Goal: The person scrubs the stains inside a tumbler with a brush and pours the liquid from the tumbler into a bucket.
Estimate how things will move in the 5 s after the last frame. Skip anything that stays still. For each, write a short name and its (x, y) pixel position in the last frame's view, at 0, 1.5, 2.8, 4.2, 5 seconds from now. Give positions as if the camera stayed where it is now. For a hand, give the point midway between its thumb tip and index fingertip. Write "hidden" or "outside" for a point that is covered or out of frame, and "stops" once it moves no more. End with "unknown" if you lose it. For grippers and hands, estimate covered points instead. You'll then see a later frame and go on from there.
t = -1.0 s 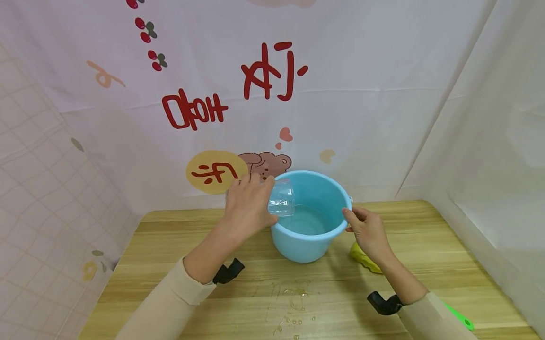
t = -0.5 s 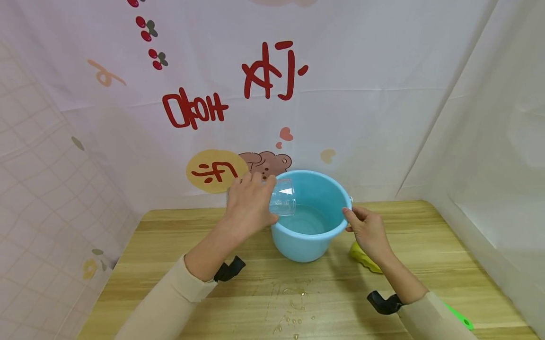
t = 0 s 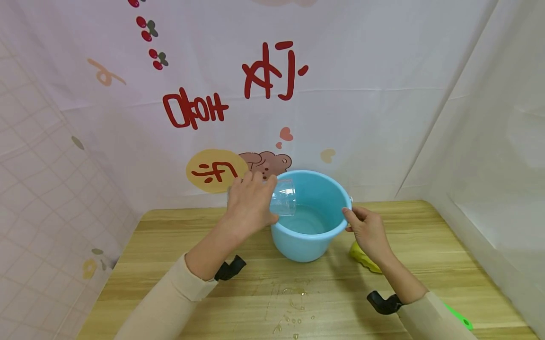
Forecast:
clear glass tumbler: (280, 197) (264, 194) (251, 203) (259, 245) (270, 267)
left hand: (276, 200) (265, 198) (253, 206) (264, 246) (276, 269)

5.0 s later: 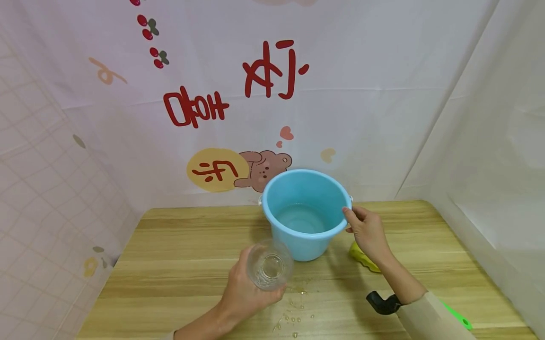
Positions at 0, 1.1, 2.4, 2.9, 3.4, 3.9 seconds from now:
clear glass tumbler: (270, 265) (296, 285) (303, 283) stops
left hand: (276, 267) (301, 289) (305, 287) (307, 286) (308, 290) (295, 285)

